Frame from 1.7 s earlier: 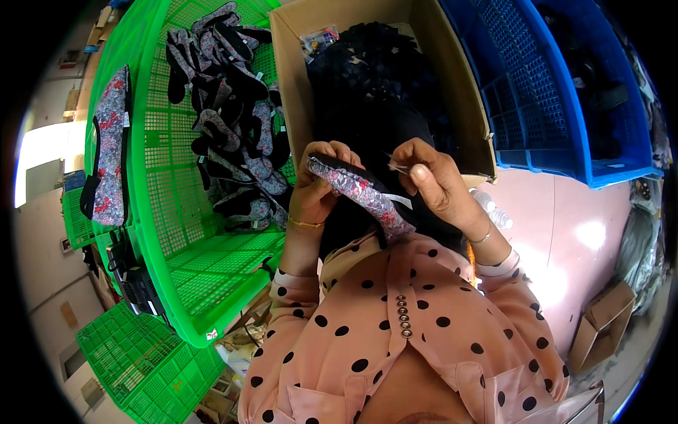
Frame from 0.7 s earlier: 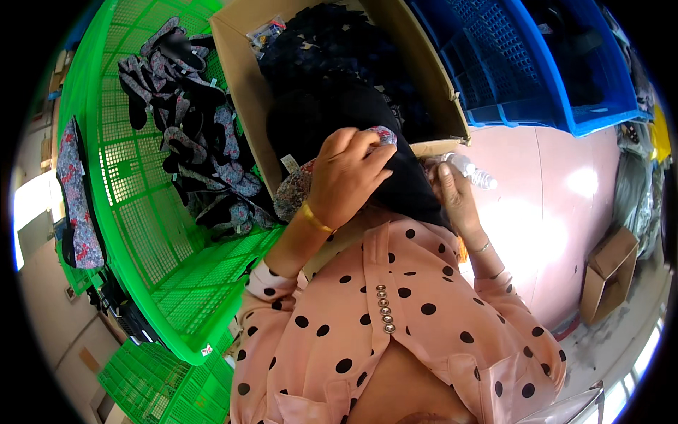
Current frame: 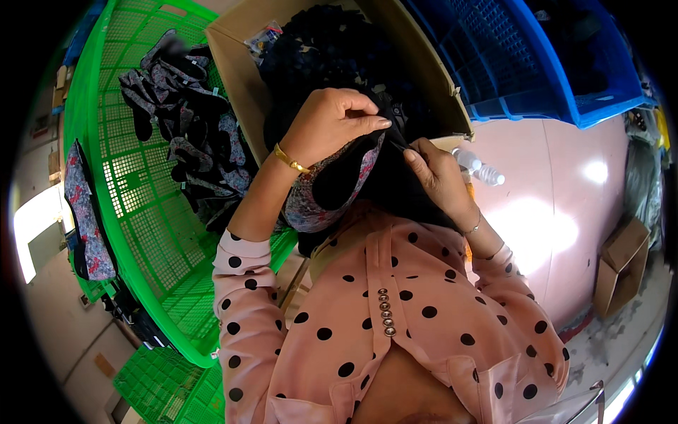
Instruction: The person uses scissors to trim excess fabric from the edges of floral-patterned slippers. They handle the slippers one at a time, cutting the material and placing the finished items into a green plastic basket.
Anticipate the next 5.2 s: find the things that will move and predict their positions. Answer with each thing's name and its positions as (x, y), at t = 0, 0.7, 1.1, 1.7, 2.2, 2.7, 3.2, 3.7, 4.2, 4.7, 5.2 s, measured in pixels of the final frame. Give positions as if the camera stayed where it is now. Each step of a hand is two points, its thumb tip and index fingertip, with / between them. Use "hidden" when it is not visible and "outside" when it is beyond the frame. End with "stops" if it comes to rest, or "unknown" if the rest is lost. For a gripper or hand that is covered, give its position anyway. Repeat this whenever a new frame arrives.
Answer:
floral slipper with black sole: (337, 180) (336, 180) (335, 171) (348, 156) (365, 191) (369, 194) (401, 218) (371, 242) (364, 245) (373, 244) (368, 231)
small metal thread scissors: (404, 147) (382, 139) (400, 115) (361, 106) (387, 144) (379, 159) (414, 153) (383, 203) (371, 223) (385, 226) (379, 209)
left hand: (385, 124)/(375, 119) (396, 118)/(382, 119) (323, 57)/(313, 50) (347, 147)/(344, 135) (358, 169)/(358, 161) (363, 174)/(364, 162) (384, 221)/(391, 202) (343, 209)/(350, 198) (366, 271)/(374, 249) (371, 292)/(366, 260) (369, 277)/(370, 241)
right hand: (405, 154)/(411, 154) (382, 145)/(386, 147) (403, 121)/(402, 142) (361, 109)/(364, 108) (380, 162)/(397, 141) (379, 173)/(401, 154) (396, 174)/(391, 164) (369, 235)/(381, 225) (384, 277)/(368, 239) (393, 275)/(385, 235) (388, 260)/(377, 224)

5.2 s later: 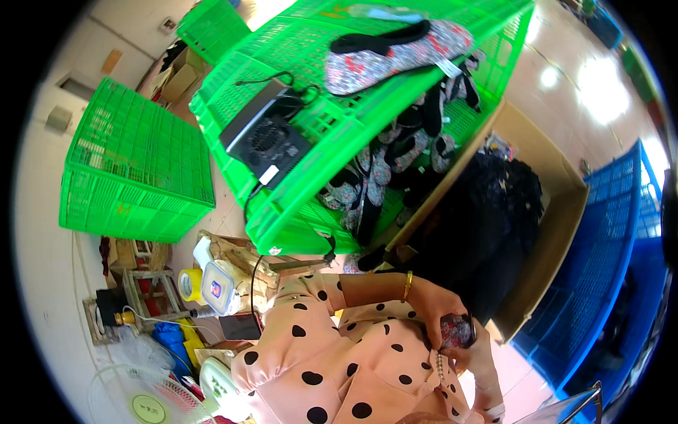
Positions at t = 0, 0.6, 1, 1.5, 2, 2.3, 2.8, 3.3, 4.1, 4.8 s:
floral slipper with black sole: (456, 329) (473, 281) (481, 277) (475, 299) (482, 296) (478, 282) (482, 283) (479, 285) (484, 272) (478, 272)
small metal thread scissors: (471, 326) (497, 277) (500, 267) (507, 293) (514, 293) (508, 286) (507, 290) (498, 281) (510, 261) (519, 259)
left hand: (434, 350)/(451, 334) (465, 287)/(472, 270) (483, 249)/(486, 242) (479, 271)/(485, 268) (484, 266)/(493, 261) (477, 255)/(488, 252) (493, 271)/(499, 263) (495, 266)/(493, 263) (491, 252)/(496, 247) (499, 238)/(505, 227)
right hand: (441, 352)/(456, 329) (478, 286)/(488, 283) (488, 273)/(497, 272) (501, 295)/(513, 281) (502, 290)/(516, 284) (496, 282)/(511, 279) (502, 290)/(509, 292) (493, 286)/(502, 295) (509, 260)/(508, 260) (515, 262)/(516, 269)

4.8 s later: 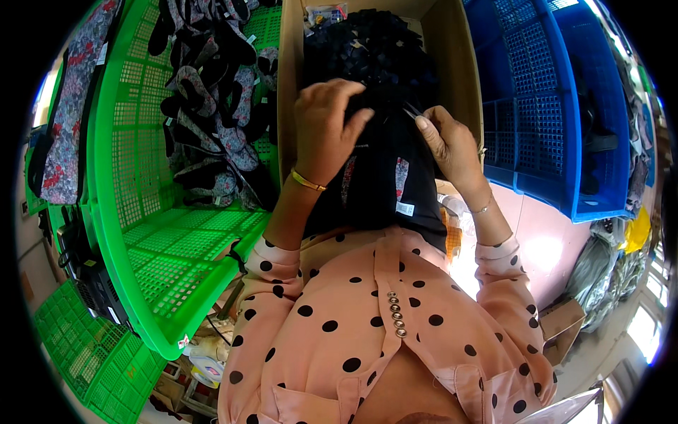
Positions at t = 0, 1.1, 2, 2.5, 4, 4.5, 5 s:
floral slipper with black sole: (376, 170) (397, 173) (383, 173) (378, 151) (419, 257) (411, 180) (402, 172)
small metal thread scissors: (416, 114) (443, 120) (443, 166) (443, 180) (432, 248) (432, 152) (410, 159)
left hand: (370, 113)/(366, 97) (376, 178)/(371, 162) (413, 222)/(398, 191) (411, 210)/(403, 165) (410, 281)/(406, 265) (404, 187)/(403, 172) (387, 145)/(389, 135)
right hand: (412, 124)/(423, 126) (419, 133)/(417, 119) (421, 167)/(417, 162) (423, 183)/(427, 169) (421, 286)/(423, 259) (413, 183)/(416, 181) (411, 181)/(418, 154)

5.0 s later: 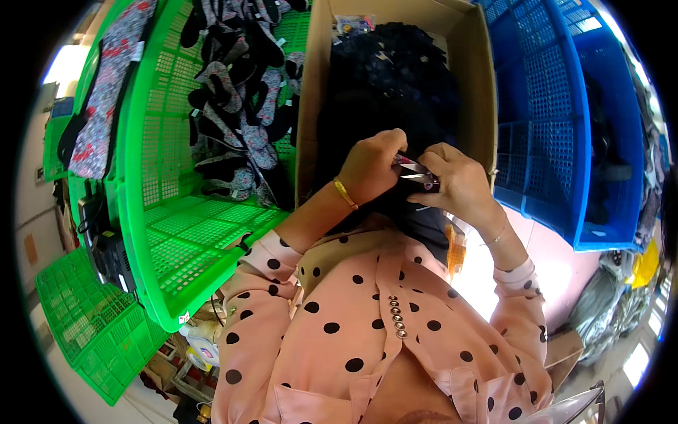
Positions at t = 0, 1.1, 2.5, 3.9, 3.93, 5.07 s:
floral slipper with black sole: (408, 185) (417, 150) (627, 114) hidden hidden hidden
small metal thread scissors: (416, 174) (457, 129) (599, 160) (457, 160) (459, 162) (430, 188)
floral slipper with black sole: hidden hidden (265, 79) (379, 189) (382, 191) (377, 200)
left hand: (397, 159)/(399, 150) (397, 140)/(407, 118) (280, 94)/(278, 89) (395, 194)/(401, 182) (394, 187)/(399, 176) (423, 151)/(417, 138)
right hand: (416, 195)/(425, 170) (419, 142)/(434, 136) (598, 153)/(579, 138) (436, 164)/(434, 167) (439, 164)/(436, 168) (430, 191)/(436, 204)

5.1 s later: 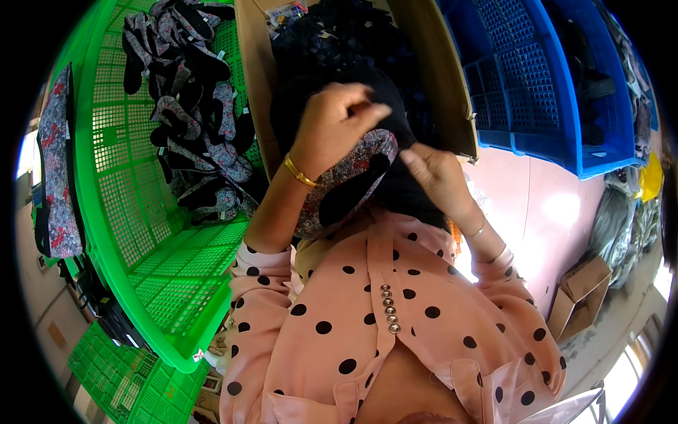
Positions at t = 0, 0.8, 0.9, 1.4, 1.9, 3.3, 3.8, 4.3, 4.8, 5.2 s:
small metal thread scissors: (404, 152) (392, 158) (393, 158) (463, 140) (428, 182) (395, 188) (402, 215) (373, 147) (396, 145) (409, 110)
floral slipper with black sole: (347, 182) (372, 183) (374, 182) (396, 201) (405, 231) (375, 220) (386, 235) (356, 167) (366, 171) (365, 162)
left hand: (381, 115)/(370, 103) (375, 173)/(375, 162) (380, 174)/(379, 163) (402, 208)/(402, 197) (375, 222)/(398, 220) (348, 212)/(362, 202) (392, 283)/(397, 251) (336, 146)/(330, 138) (331, 153)/(331, 143) (332, 150)/(330, 144)
right hand: (403, 155)/(416, 167) (390, 173)/(409, 157) (391, 172)/(412, 160) (455, 151)/(447, 152) (408, 209)/(409, 201) (385, 234)/(383, 215) (411, 271)/(390, 226) (366, 154)/(374, 138) (407, 143)/(406, 132) (390, 114)/(396, 116)

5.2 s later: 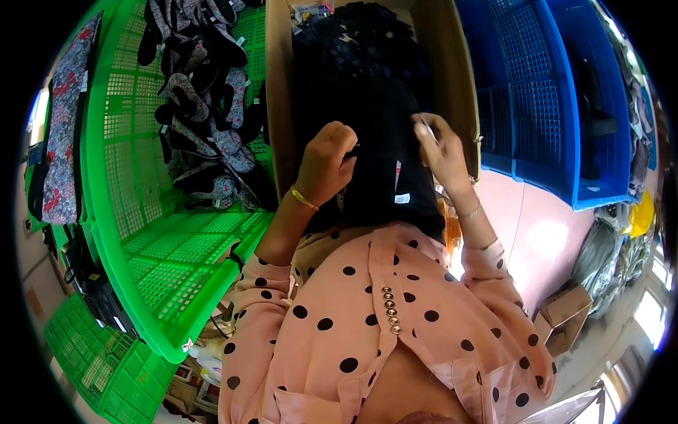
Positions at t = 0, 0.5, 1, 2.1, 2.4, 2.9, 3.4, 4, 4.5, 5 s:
small metal thread scissors: (427, 126) (414, 117) (405, 149) (424, 119) (387, 142) (374, 139) (425, 120) (433, 134) (414, 152) (415, 153)
left hand: (348, 153)/(349, 147) (386, 149)/(387, 142) (388, 139)/(386, 134) (360, 149)/(356, 146) (352, 145)/(349, 147) (349, 143)/(346, 143) (319, 130)/(302, 98) (361, 172)/(365, 145) (354, 170)/(359, 134) (352, 182)/(358, 139)
right hand: (410, 127)/(413, 130) (408, 120)/(411, 129) (403, 160)/(423, 161) (415, 128)/(426, 120) (388, 153)/(419, 148) (380, 149)/(407, 141) (420, 128)/(426, 127) (421, 143)/(418, 127) (406, 168)/(435, 162) (407, 170)/(430, 164)

